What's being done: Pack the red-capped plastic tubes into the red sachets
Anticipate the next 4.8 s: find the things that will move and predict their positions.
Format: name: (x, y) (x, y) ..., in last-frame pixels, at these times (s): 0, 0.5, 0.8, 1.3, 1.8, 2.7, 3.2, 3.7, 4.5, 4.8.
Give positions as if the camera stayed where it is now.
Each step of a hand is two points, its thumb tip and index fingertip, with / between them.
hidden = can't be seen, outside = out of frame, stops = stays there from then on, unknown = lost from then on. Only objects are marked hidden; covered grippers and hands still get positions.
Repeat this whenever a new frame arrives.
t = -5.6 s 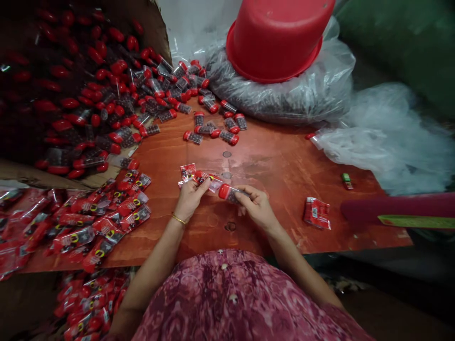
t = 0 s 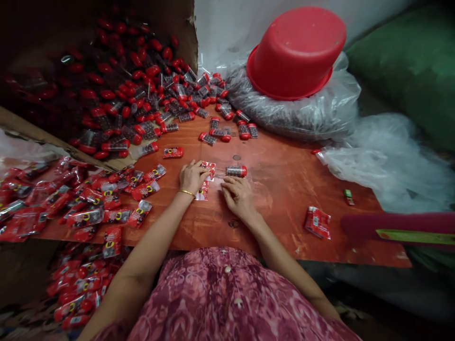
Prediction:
red-capped plastic tube: (236, 171) (236, 171) (236, 171) (238, 177) (240, 182) (237, 191) (234, 187) (225, 179) (212, 177) hidden
red printed sachet: (208, 170) (215, 165) (216, 169) (209, 174) (217, 173) (223, 175) (217, 172) (214, 169) (208, 174) (188, 178)
left hand: (209, 173)/(209, 172) (214, 164)/(215, 164) (219, 170)/(218, 174) (212, 172)/(209, 176) (218, 171)/(216, 177) (227, 176)/(225, 176) (230, 179)/(228, 179) (224, 174)/(227, 181) (224, 177)/(226, 185) (201, 177)/(206, 178)
right hand: (224, 188)/(219, 187) (226, 175)/(221, 175) (223, 173)/(221, 182) (221, 170)/(221, 167) (241, 185)/(249, 180) (240, 192)/(238, 190) (233, 186)/(230, 187) (227, 182)/(226, 179) (220, 185)/(223, 188) (203, 186)/(213, 178)

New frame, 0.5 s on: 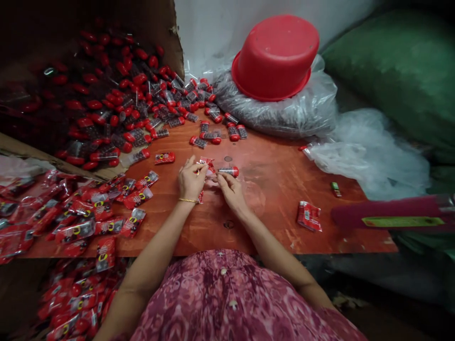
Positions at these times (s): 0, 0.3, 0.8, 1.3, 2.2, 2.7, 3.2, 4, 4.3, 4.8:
red-capped plastic tube: (228, 171) (228, 171) (231, 177) (233, 182) (229, 192) (226, 188) (217, 182) (205, 180) hidden hidden
red printed sachet: (206, 168) (208, 172) (201, 177) (208, 176) (214, 177) (208, 175) (205, 172) (199, 177) (180, 183) hidden
left hand: (205, 167)/(207, 166) (210, 173)/(210, 176) (204, 174)/(201, 179) (210, 174)/(208, 180) (218, 178)/(216, 177) (221, 181)/(220, 181) (215, 176)/(219, 183) (215, 179)/(218, 187) (192, 181)/(198, 182) (177, 162)/(169, 153)
right hand: (218, 177)/(213, 177) (215, 175)/(214, 184) (213, 172)/(213, 169) (234, 185)/(241, 180) (232, 193)/(230, 191) (225, 187)/(223, 188) (219, 183)/(219, 181) (212, 187)/(216, 189) (196, 190)/(206, 180) (198, 150)/(195, 150)

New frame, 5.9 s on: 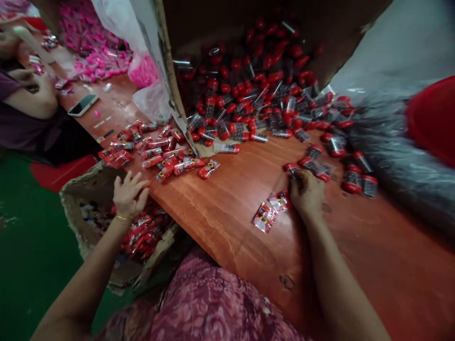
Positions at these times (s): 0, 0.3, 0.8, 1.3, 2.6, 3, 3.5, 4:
red-capped plastic tube: (293, 171) (294, 171) (292, 171) (293, 168) (309, 204) (311, 206) (310, 205) (331, 215)
red printed sachet: (279, 202) (279, 202) (279, 202) (279, 202) (279, 202) (264, 195) (268, 194) (293, 197)
left hand: (149, 189)/(151, 184) (218, 191)/(221, 181) (196, 173)/(199, 167) (232, 92)/(217, 80) (290, 204)/(292, 202) (264, 199)/(263, 198) (270, 193)/(269, 197) (298, 199)/(293, 194)
right hand: (292, 179)/(290, 175) (293, 179)/(291, 174) (294, 180)/(292, 172) (294, 178)/(293, 172) (309, 213)/(316, 202) (309, 215)/(317, 206) (309, 215)/(318, 206) (307, 207)/(292, 212)

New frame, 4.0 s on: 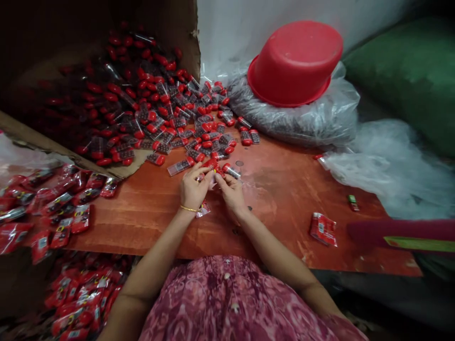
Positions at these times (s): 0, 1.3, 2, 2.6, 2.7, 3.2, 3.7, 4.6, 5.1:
red-capped plastic tube: (232, 171) (233, 199) (228, 202) (224, 194) (223, 195) (211, 193) hidden hidden hidden
red printed sachet: (209, 172) (214, 186) (215, 189) (214, 186) (212, 186) (197, 185) (119, 211) (95, 216) (95, 216)
left hand: (210, 172)/(209, 170) (217, 183)/(214, 188) (222, 188)/(220, 191) (228, 194)/(223, 191) (226, 191)/(223, 191) (213, 188)/(211, 190) (120, 200)/(139, 197) (207, 184)/(209, 179) (205, 190)/(207, 186)
right hand: (216, 175)/(214, 184) (242, 199)/(232, 199) (237, 202)/(227, 204) unknown

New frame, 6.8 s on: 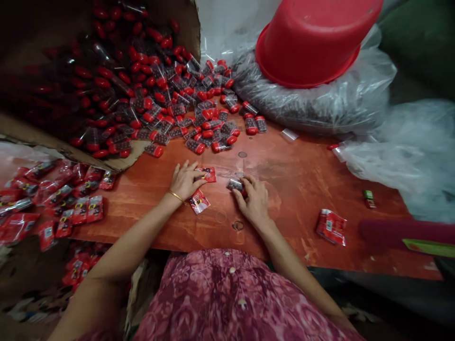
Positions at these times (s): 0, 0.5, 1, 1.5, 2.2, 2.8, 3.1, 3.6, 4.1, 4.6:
red-capped plastic tube: (237, 187) (237, 186) (245, 189) (245, 189) (241, 191) (236, 204) (231, 200) (225, 186) hidden hidden
red printed sachet: (208, 174) (208, 175) (211, 174) (212, 185) (211, 176) (216, 183) (216, 184) (216, 177) (193, 173) (142, 163)
red-capped plastic tube: (221, 146) (221, 146) (221, 146) (221, 146) (221, 146) (221, 146) (221, 146) (221, 146) (221, 146) (224, 165)
left hand: (205, 181)/(204, 175) (206, 174)/(206, 174) (207, 178)/(204, 169) (210, 187)/(209, 188) (211, 173)/(209, 180) (220, 182)/(218, 186) (220, 184)/(218, 186) (225, 186)/(221, 183) (195, 174)/(194, 175) (212, 179)/(206, 176)
right hand: (234, 189)/(238, 179) (234, 190)/(238, 179) (213, 173)/(209, 180) (218, 183)/(213, 193) (239, 199)/(252, 185) (243, 206)/(240, 211) (238, 200)/(234, 205) (225, 188)/(223, 191) (206, 174)/(211, 175) (226, 170)/(228, 164)

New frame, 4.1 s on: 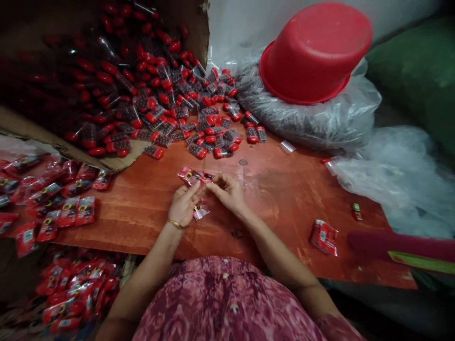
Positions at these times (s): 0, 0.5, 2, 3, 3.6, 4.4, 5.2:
red printed sachet: (196, 177) (142, 163) stops
red-capped plastic tube: (222, 152) (226, 171) (233, 178) (234, 182) (232, 182) (226, 206) (227, 208)
red printed sachet: (205, 179) (207, 180) (212, 176) (216, 191) (214, 180) (214, 186) (214, 190)
left hand: (199, 178)/(197, 179) (214, 184)/(209, 181) (217, 170)/(212, 177) (221, 198)/(219, 202) (215, 178)/(216, 183) (214, 181)/(215, 183) (216, 183)/(216, 186)
right hand: (209, 179)/(214, 180) (227, 175)/(229, 171) (219, 176)/(222, 182) (222, 191)/(227, 182) (221, 182)/(223, 184) (225, 205)/(222, 209) (225, 207)/(222, 210)

